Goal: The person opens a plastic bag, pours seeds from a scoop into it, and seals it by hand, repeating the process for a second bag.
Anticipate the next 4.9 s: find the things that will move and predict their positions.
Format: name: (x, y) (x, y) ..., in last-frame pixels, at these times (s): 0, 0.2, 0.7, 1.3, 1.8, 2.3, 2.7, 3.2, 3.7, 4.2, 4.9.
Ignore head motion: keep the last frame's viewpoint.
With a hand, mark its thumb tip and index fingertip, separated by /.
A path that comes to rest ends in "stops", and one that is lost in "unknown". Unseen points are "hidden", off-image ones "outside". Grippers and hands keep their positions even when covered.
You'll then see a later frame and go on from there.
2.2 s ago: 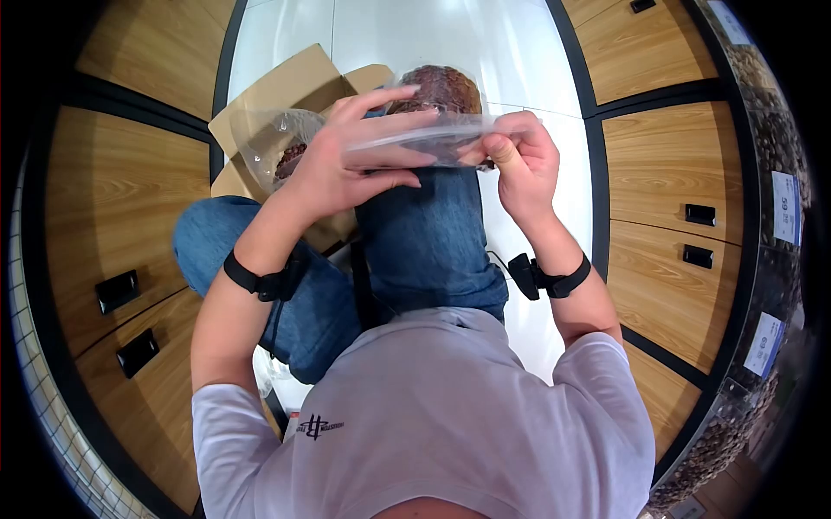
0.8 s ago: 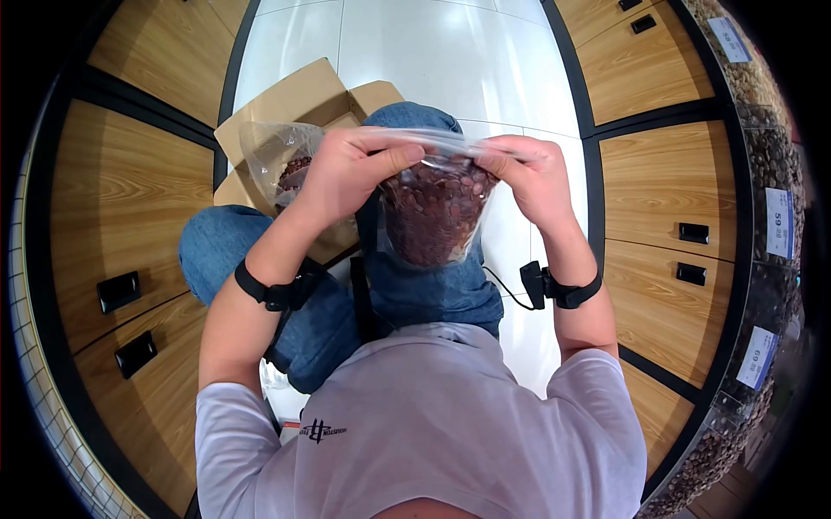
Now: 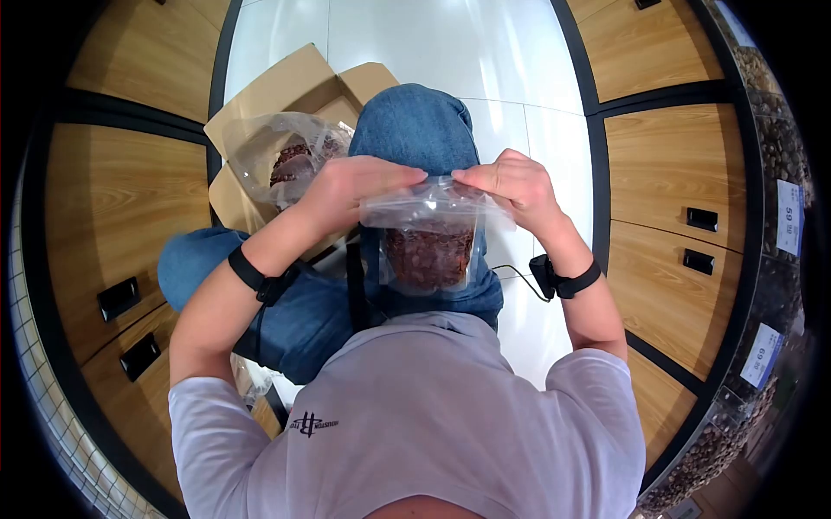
clear zip bag of dark red seeds: (431, 239) (436, 249) (437, 275) (430, 274) (419, 267) (412, 264) (409, 266) stops
left hand: (398, 197)/(417, 174) (406, 212)/(423, 195) (402, 259)/(421, 246) (389, 250)/(410, 235) (381, 242)/(403, 229) (376, 259)/(409, 226) (386, 266)/(407, 234) (390, 265)/(402, 251) (395, 264)/(398, 254) (398, 261)/(397, 251) (398, 256)/(397, 245)
right hand: (476, 182)/(460, 173) (482, 199)/(467, 192) (478, 256)/(468, 241) (463, 253)/(457, 237) (460, 250)/(452, 231) (464, 257)/(450, 230) (454, 262)/(434, 229) (437, 266)/(433, 255) (431, 262)/(432, 254) (428, 261)/(427, 252) (426, 256)/(427, 246)

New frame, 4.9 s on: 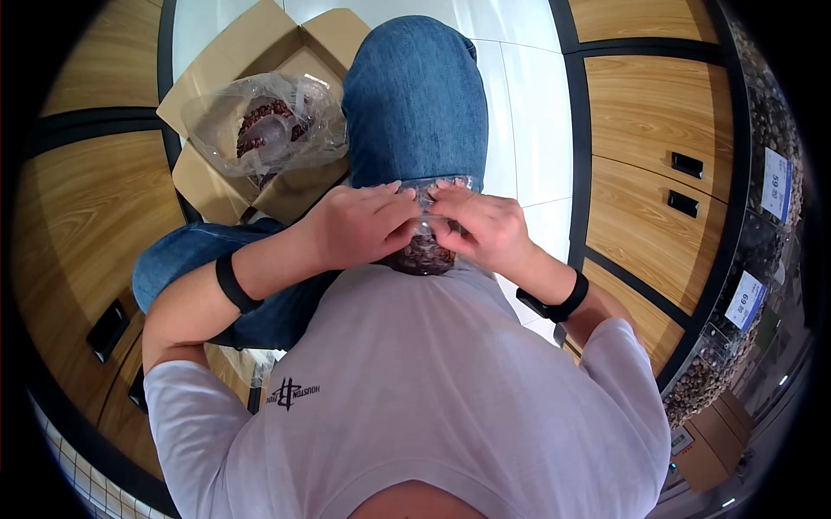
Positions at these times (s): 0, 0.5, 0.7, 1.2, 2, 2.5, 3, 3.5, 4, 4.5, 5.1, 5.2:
left hand: (409, 218)/(410, 208) (411, 222)/(409, 213) (410, 221)/(408, 214) (408, 217)/(408, 210) (404, 216)/(406, 211) (406, 219)/(407, 215) (405, 221)/(405, 217) (397, 226)/(405, 217) (393, 230)/(425, 213) (391, 233)/(423, 218) stops
right hand: (439, 215)/(441, 205) (446, 217)/(447, 211) (445, 218)/(448, 211) (443, 216)/(449, 212) (454, 209)/(455, 205) (458, 212)/(467, 213) (471, 217)/(475, 214) (481, 212)/(483, 210) (480, 217)/(487, 213) (483, 217)/(490, 214) (483, 219)/(485, 213) (481, 217)/(482, 214)

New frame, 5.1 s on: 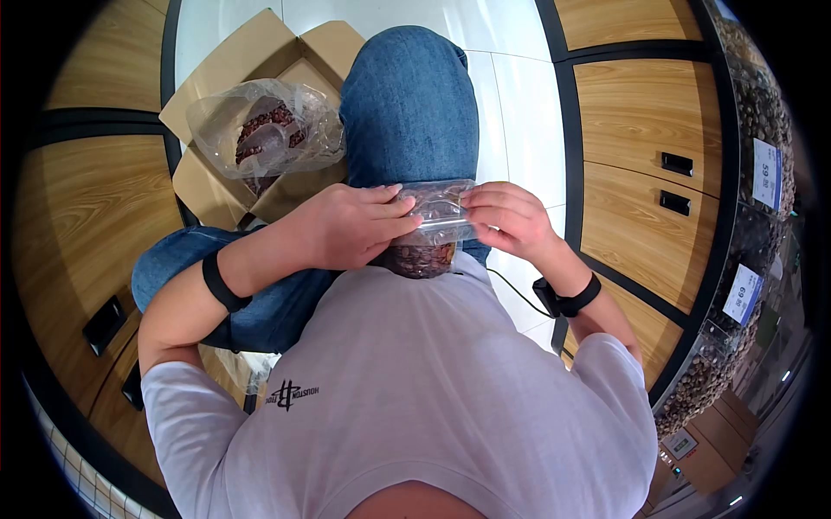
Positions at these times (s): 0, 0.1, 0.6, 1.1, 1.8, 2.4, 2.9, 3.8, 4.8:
left hand: (389, 231)/(415, 215) (388, 232)/(413, 216) (388, 230)/(412, 217) (386, 229)/(411, 216) (382, 226)/(409, 211) (399, 225)/(404, 208) (409, 219)/(404, 207) (379, 212)/(382, 207) (362, 210)/(370, 203)
right hand: (474, 215)/(475, 209) (472, 214)/(472, 209) (471, 215)/(471, 210) (461, 214)/(460, 211) (444, 216)/(439, 211) (434, 211)/(430, 208) (433, 213)/(432, 210) (449, 208)/(447, 204) (454, 207)/(447, 203)

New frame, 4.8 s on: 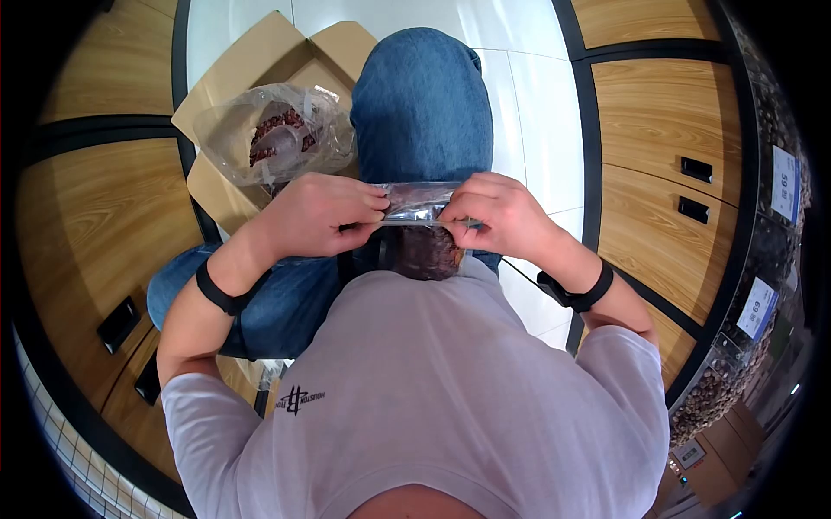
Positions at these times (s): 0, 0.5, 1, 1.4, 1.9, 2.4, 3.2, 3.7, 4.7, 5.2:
clear zip bag of dark red seeds: (423, 236) (424, 231) (454, 153) (449, 60) (436, 55) (438, 57) (416, 74) (370, 90) (414, 86) (417, 88)
left hand: (369, 221)/(375, 214) (380, 201)/(392, 171) (424, 140)/(437, 121) (426, 42)/(437, 30) (364, 36)/(377, 35) (351, 1)/(374, 10) (343, 53)/(357, 40) (334, 51)/(345, 43) (363, 51)/(373, 40) (371, 51)/(377, 38)
right hand: (462, 218)/(454, 214) (466, 212)/(462, 205) (535, 128)/(535, 96) (493, 63)/(491, 50) (502, 54)/(499, 50) (524, 25)/(520, 18) (499, 19)/outside (373, 33)/(377, 15) (462, 40)/(466, 27) (445, 41)/(454, 22)

